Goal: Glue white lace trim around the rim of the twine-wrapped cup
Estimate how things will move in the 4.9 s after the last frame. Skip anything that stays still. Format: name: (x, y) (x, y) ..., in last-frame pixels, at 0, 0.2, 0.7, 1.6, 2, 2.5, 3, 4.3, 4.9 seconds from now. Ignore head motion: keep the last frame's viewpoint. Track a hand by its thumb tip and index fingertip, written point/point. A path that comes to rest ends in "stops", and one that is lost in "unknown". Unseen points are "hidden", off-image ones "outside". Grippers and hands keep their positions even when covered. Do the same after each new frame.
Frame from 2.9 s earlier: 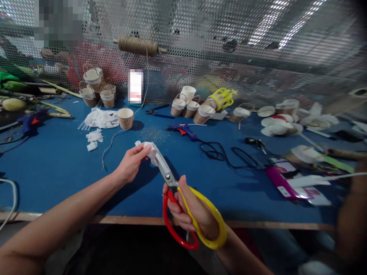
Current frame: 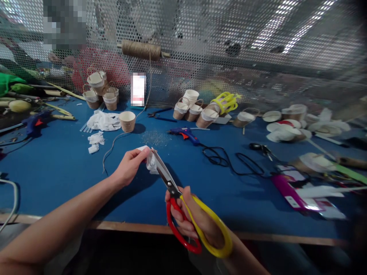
red and yellow scissors: (175, 192) (175, 194) (175, 190) (170, 186) (169, 185) (171, 187) stops
white lace strip: (150, 160) (149, 163) (145, 158) (144, 155) (146, 156) (146, 156) (146, 156) (144, 153) (144, 153)
left hand: (151, 148)/(154, 154) (154, 151)/(155, 151) (150, 147)/(151, 148) (151, 148)/(150, 148) (153, 151)/(151, 150) (154, 154)/(154, 144) (153, 153)/(154, 146) (150, 149)/(150, 140) (150, 150)/(150, 139)
right hand: (182, 184)/(167, 197) (187, 187)/(168, 198) (190, 184)/(170, 197) (185, 179)/(165, 194) (180, 174)/(162, 193) (186, 175)/(164, 194) (182, 175)/(164, 195) (192, 183)/(168, 199) (191, 180)/(166, 201)

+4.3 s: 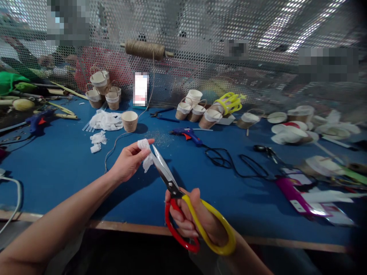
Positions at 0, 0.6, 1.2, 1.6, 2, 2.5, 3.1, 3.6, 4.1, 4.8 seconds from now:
left hand: (152, 150)/(153, 140) (152, 151)/(152, 140) (153, 153)/(154, 140) (153, 153)/(153, 139) (154, 156)/(155, 141) (155, 158)/(157, 146) (152, 145)/(157, 147) (150, 145)/(157, 149) (153, 147)/(157, 147) (154, 151)/(157, 143)
right hand: (195, 186)/(170, 201) (194, 182)/(168, 203) (188, 182)/(164, 199) (185, 182)/(164, 200) (187, 185)/(164, 197) (187, 185)/(166, 198) (182, 188)/(164, 199) (186, 192)/(162, 200) (186, 185)/(162, 198) (181, 184)/(163, 196)

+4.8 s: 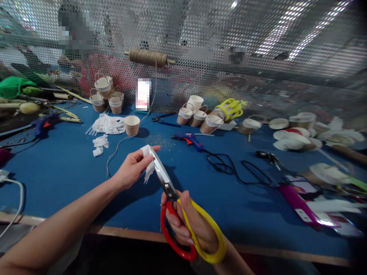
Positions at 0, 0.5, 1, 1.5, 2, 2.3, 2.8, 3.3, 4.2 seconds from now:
left hand: (155, 156)/(159, 148) (155, 155)/(159, 148) (148, 144)/(157, 149) (150, 147)/(149, 151) (151, 149)/(149, 151) (151, 150)/(148, 150) (151, 150)/(147, 146) (153, 153)/(150, 146) (149, 151)/(157, 145)
right hand: (182, 190)/(165, 202) (180, 189)/(165, 201) (175, 196)/(164, 203) (175, 200)/(165, 208) (183, 203)/(165, 206) (190, 207)/(163, 205) (185, 207)/(159, 204) (180, 202)/(158, 202) (177, 206)/(161, 208)

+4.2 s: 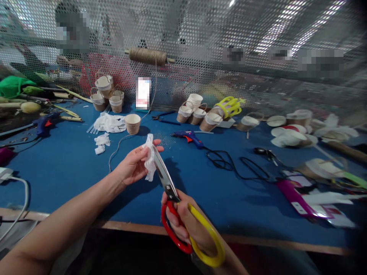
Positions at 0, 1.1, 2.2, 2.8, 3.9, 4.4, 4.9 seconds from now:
left hand: (151, 148)/(159, 142) (153, 146)/(153, 143) (155, 151)/(154, 145) (152, 148)/(150, 147) (155, 154)/(153, 152) (151, 146)/(148, 148) (149, 146)/(150, 144)
right hand: (180, 199)/(163, 202) (188, 205)/(163, 203) (186, 199)/(166, 200) (195, 199)/(168, 199) (183, 195)/(169, 198) (186, 198)/(168, 197) (190, 199)/(165, 195)

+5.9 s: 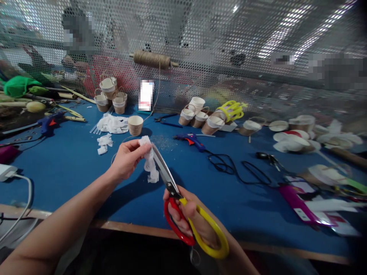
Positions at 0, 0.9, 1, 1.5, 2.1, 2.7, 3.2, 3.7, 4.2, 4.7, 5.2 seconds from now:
red and yellow scissors: (173, 191) (174, 186) (173, 185) (175, 186) (175, 188) (176, 191) (173, 187) (176, 189) (191, 180) (190, 175) (188, 166)
white lace strip: (150, 161) (152, 162) (152, 162) (152, 163) (151, 163) (149, 164) (149, 164) (149, 164) (132, 146) (95, 118) (108, 137)
left hand: (151, 145)/(151, 146) (156, 150)/(152, 154) (156, 150)/(153, 154) (157, 152)/(155, 154) (151, 145)/(152, 153) (153, 147)/(154, 152) (155, 151)/(153, 157) (156, 152)/(154, 160) (129, 124)/(131, 125) (89, 94)/(92, 95) (122, 123)/(121, 117)
right hand: (189, 203)/(166, 198) (188, 191)/(166, 194) (190, 192)/(165, 192) (187, 187)/(167, 194) (186, 196)/(166, 196) (197, 203)/(169, 198) (186, 193)/(166, 192) (178, 186)/(170, 193) (187, 182)/(188, 171) (191, 180)/(187, 166) (179, 169)/(180, 162)

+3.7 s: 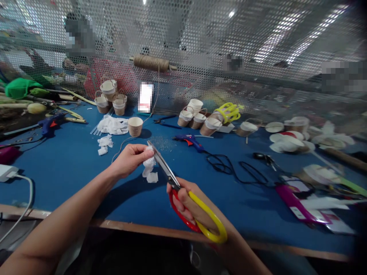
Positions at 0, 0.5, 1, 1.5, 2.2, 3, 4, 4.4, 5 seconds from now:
red and yellow scissors: (175, 184) (190, 178) (189, 174) (187, 164) (187, 166) (192, 178) stops
white lace strip: (149, 164) (132, 146) (96, 119) (108, 138) (108, 141) (108, 141) (108, 141) (108, 139) (144, 150)
twine-wrapped paper cup: (135, 127) (135, 127) (135, 127) (135, 127) (155, 137) (154, 137) (158, 137) stops
strand of jute twine: (122, 144) (122, 144) (122, 144) (122, 144) (130, 144) (137, 145) (130, 144) stops
left hand: (156, 152)/(154, 160) (130, 125)/(131, 126) (91, 96)/(94, 97) (122, 124)/(121, 118) (151, 139)/(154, 136) (135, 147)/(135, 149) (106, 134)/(106, 136) (111, 133)/(112, 134) (147, 141)/(140, 142)
right hand: (177, 184)/(169, 192) (186, 182)/(187, 171) (190, 180)/(186, 167) (178, 169)/(179, 162) (179, 170)/(181, 162) (156, 142)/(157, 141) (165, 147)/(166, 138) (163, 161)/(162, 157) (154, 166)/(151, 154)

